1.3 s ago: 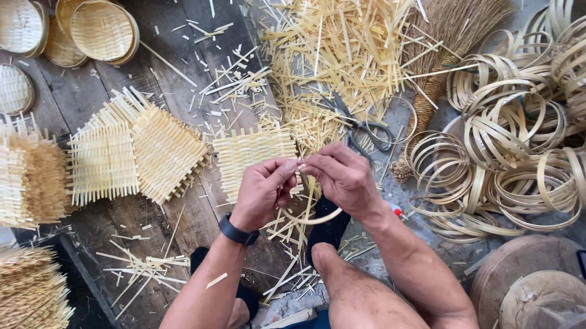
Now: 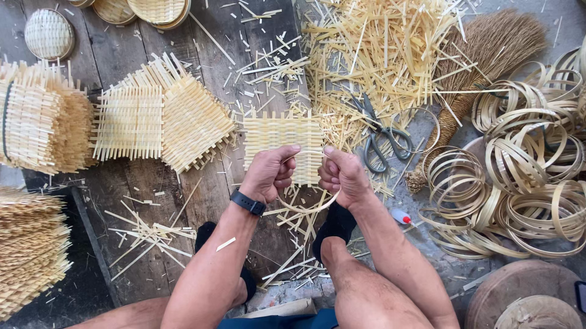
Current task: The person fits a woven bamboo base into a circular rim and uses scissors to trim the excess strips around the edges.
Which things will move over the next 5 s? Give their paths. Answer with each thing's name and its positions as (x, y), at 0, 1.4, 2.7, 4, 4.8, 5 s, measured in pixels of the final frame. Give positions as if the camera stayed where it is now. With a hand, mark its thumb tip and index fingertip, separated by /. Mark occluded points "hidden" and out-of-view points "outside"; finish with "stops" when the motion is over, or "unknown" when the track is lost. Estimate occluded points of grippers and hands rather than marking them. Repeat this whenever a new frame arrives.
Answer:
thin bamboo rim ring: (309, 182) (287, 150) (288, 154) (291, 150) (287, 149) (286, 137)
left hand: (296, 148)/(288, 159) (265, 145)/(261, 142) (265, 149)/(260, 144) (288, 122)/(288, 124) (276, 127)/(272, 130) (283, 128)/(280, 123)
right hand: (329, 149)/(337, 169) (313, 147)/(315, 144) (311, 149)/(315, 145) (306, 129)/(312, 137) (399, 118)/(412, 111) (439, 149)/(446, 146)

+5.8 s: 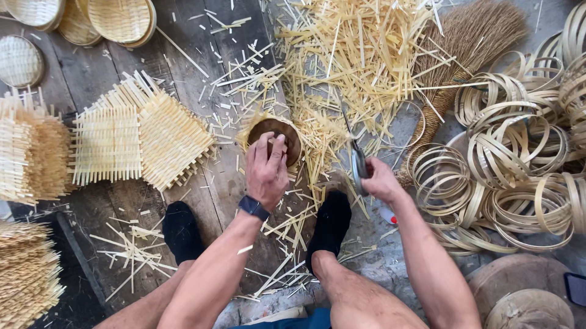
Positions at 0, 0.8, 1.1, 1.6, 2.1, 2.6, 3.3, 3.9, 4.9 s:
large metal scissors: (354, 151) (333, 178) (321, 171) (334, 165) (326, 160) (327, 159) (333, 159) (322, 158) (318, 159)
woven bamboo mat: (270, 137) (274, 149) (276, 149) (278, 151) (281, 154) (280, 159) (278, 162) (276, 166) hidden
round wooden mold with handle: (275, 142) (275, 155) (277, 154) (279, 157) (282, 158) (281, 166) (279, 164) (279, 169) (273, 167)
left hand: (281, 160)/(280, 141) (277, 173)/(275, 150) (286, 167)/(282, 148) (286, 169)/(283, 150) (286, 171)/(287, 154) (284, 176)/(286, 153) (284, 175)/(288, 158) (289, 177)/(283, 155) (281, 174)/(273, 152)
right hand: (353, 179)/(360, 169) (325, 193)/(343, 192) (325, 187)/(344, 174) (345, 172)/(354, 167) (337, 171)/(348, 162) (347, 165)/(355, 161) (347, 165)/(359, 161) (333, 172)/(347, 160) (333, 167)/(345, 163)

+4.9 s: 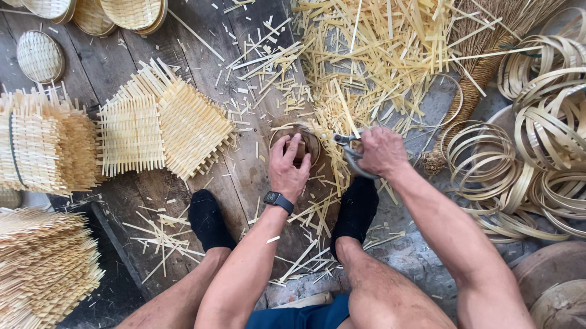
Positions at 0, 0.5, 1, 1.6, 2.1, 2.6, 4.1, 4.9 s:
large metal scissors: (344, 141) (349, 136) (389, 107) stops
thin bamboo rim ring: (296, 149) (292, 145) (297, 150) (300, 158) (300, 143) (311, 146) hidden hidden
round wooden mold with handle: (297, 149) (293, 145) (297, 151) (299, 157) (300, 143) (313, 162) (302, 150) (302, 146)
woven bamboo mat: (131, 135) (131, 135) (131, 135) (131, 135) (131, 135) (131, 135) (131, 135) (127, 116)
left hand: (306, 157)/(297, 134) (296, 159)/(301, 135) (283, 136)/(278, 132) (277, 140)/(280, 142) (285, 154)/(288, 150) (299, 145)/(296, 135) (293, 132)/(294, 137) (136, 133)/(143, 135)
right hand: (359, 149)/(372, 144) (362, 146)/(375, 144) (343, 147)/(347, 137) (322, 156)/(322, 160) (321, 153)/(321, 158) (307, 152)/(318, 153) (327, 151)/(307, 153) (328, 150)/(324, 155)

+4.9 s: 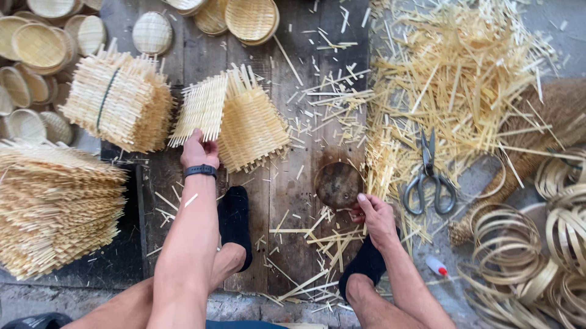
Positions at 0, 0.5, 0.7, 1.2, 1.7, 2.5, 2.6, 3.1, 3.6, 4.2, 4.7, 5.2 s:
woven bamboo mat: (201, 111) (336, 189) (333, 187) stops
thin bamboo rim ring: (483, 175) (483, 175) (483, 175) (483, 175) (415, 215) (353, 242) (355, 240) (346, 217) (345, 224) (345, 207) (338, 193) (338, 187)
left hand: (200, 127)/(203, 131) (314, 188)/(311, 183) (312, 186)/(308, 180) (309, 178)/(292, 161) (387, 232)/(415, 226) (353, 175)/(352, 213) (347, 173)/(346, 210) (342, 178)/(339, 191) (347, 187)/(333, 194) (338, 168)/(331, 184) (317, 178)/(316, 173) (318, 176)/(315, 173)
right hand: (361, 196)/(354, 199) (359, 198)/(362, 193) (357, 196)/(361, 192) (444, 197)/(456, 191) (430, 206)/(427, 196) (358, 210)/(356, 201) (353, 207)/(356, 196) (379, 192)/(365, 202) (369, 191)/(376, 212) (384, 191)/(374, 201) (366, 188)/(369, 185) (364, 192)/(368, 190)

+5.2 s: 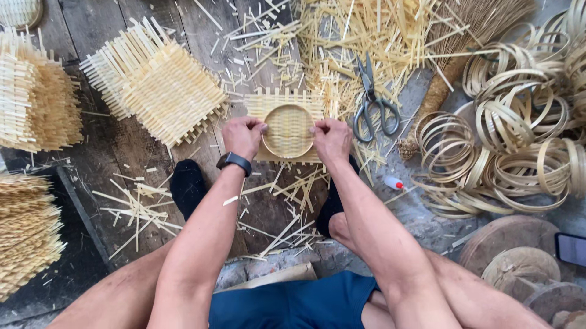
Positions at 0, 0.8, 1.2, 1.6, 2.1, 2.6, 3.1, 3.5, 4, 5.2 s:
large metal scissors: (371, 98) (371, 98) (371, 98) (371, 98) (371, 98) (371, 98) (371, 98) (371, 105) (342, 137) (343, 111)
round wooden mold with handle: hidden hidden hidden hidden hidden hidden (297, 125) (303, 108) (287, 109) (297, 107)
woven bamboo mat: (287, 128) (287, 128) (287, 128) (292, 128) (291, 128) (283, 125) (292, 123) (298, 106) (286, 105) (294, 105)
left hand: (264, 125)/(261, 122) (262, 133)/(259, 128) (261, 133)/(256, 128) (290, 107)/(291, 101) (289, 99)/(287, 100) (283, 102)/(284, 94) (297, 152)/(305, 138) (298, 123)/(306, 100) (299, 114)/(278, 103) (306, 117)/(300, 95)
right hand: (315, 128)/(318, 125) (313, 128)/(316, 125) (309, 131)/(314, 128) (279, 150)/(278, 163) (308, 114)/(313, 119) (355, 83)/(363, 94) (378, 123)/(387, 114) (368, 129)/(377, 119) (335, 150)/(353, 138) (355, 119)/(367, 115)

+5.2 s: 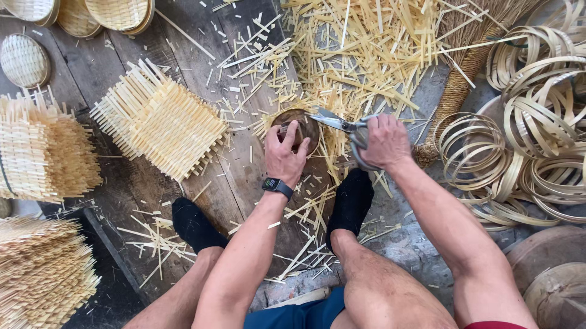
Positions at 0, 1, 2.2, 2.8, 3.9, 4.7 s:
large metal scissors: (348, 127) (343, 129) (346, 127) (338, 125) (336, 127) (385, 100)
round wooden mold with handle: (295, 133) (298, 137) (294, 134) (294, 135) (297, 140) (301, 153)
thin bamboo rim ring: hidden hidden (294, 134) (294, 135) (296, 139) (301, 153)
left hand: (305, 142)/(296, 120) (297, 148)/(300, 125) (308, 148)/(306, 125) (292, 152)/(301, 129) (294, 155)/(309, 138) (292, 132)/(291, 130)
right hand: (362, 135)/(375, 128) (355, 139)/(373, 129) (357, 136)/(372, 126) (360, 136)/(370, 131) (353, 138)/(370, 131) (318, 144)/(321, 145)

